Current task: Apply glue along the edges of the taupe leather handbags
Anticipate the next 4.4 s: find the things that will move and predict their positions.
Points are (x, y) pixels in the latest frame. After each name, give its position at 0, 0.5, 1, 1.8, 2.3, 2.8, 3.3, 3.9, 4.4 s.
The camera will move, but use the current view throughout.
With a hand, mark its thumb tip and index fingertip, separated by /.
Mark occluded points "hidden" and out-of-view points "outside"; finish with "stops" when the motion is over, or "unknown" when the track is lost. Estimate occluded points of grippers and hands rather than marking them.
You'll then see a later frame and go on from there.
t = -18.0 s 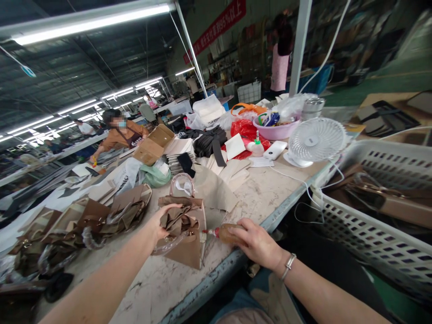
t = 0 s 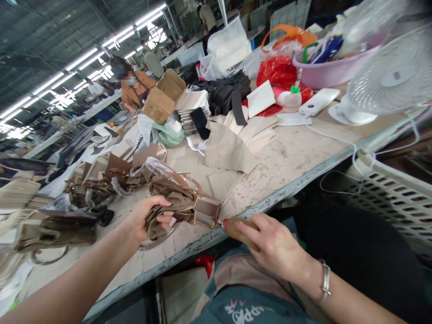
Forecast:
taupe leather handbag: (182, 203) (182, 203) (182, 202) (193, 192) (195, 194) (194, 196) (195, 195) (197, 193) (199, 194)
amber glue bottle with red nozzle: (238, 229) (238, 230) (241, 229) (245, 220) (243, 219) (246, 220) (248, 210) (246, 216) (247, 207)
left hand: (170, 206)/(163, 208) (171, 204)/(164, 207) (173, 202)/(165, 203) (185, 189)/(181, 189) (188, 190)/(182, 189) (189, 189)/(184, 186) (192, 185)/(189, 183) stops
right hand: (251, 238)/(238, 229) (248, 242)/(235, 234) (254, 241)/(237, 230) (253, 229)/(244, 216) (250, 228)/(240, 215) (253, 226)/(244, 216) (258, 221)/(243, 213) (256, 226)/(243, 217) (257, 217)/(243, 208)

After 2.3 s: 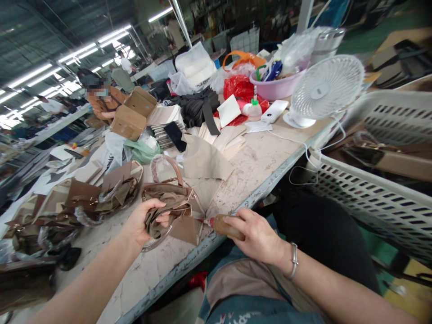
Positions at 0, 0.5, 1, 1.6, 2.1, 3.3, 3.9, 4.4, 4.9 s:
amber glue bottle with red nozzle: (225, 226) (228, 227) (228, 216) (228, 223) (227, 213) (228, 213) (229, 204) (228, 199) (228, 198)
left hand: (166, 207)/(159, 207) (167, 206)/(161, 204) (170, 201)/(167, 199) (173, 199)/(169, 198) (174, 199)/(169, 199) (176, 200)/(170, 198) (177, 200)/(173, 197) (178, 202)/(177, 197) (178, 202)/(176, 199)
right hand: (233, 233)/(222, 223) (236, 231)/(225, 223) (239, 225)/(224, 220) (238, 230)/(225, 224) (238, 221)/(224, 215) (238, 219)/(226, 213) (239, 211)/(226, 204) (237, 206)/(227, 198) (239, 207)/(227, 200)

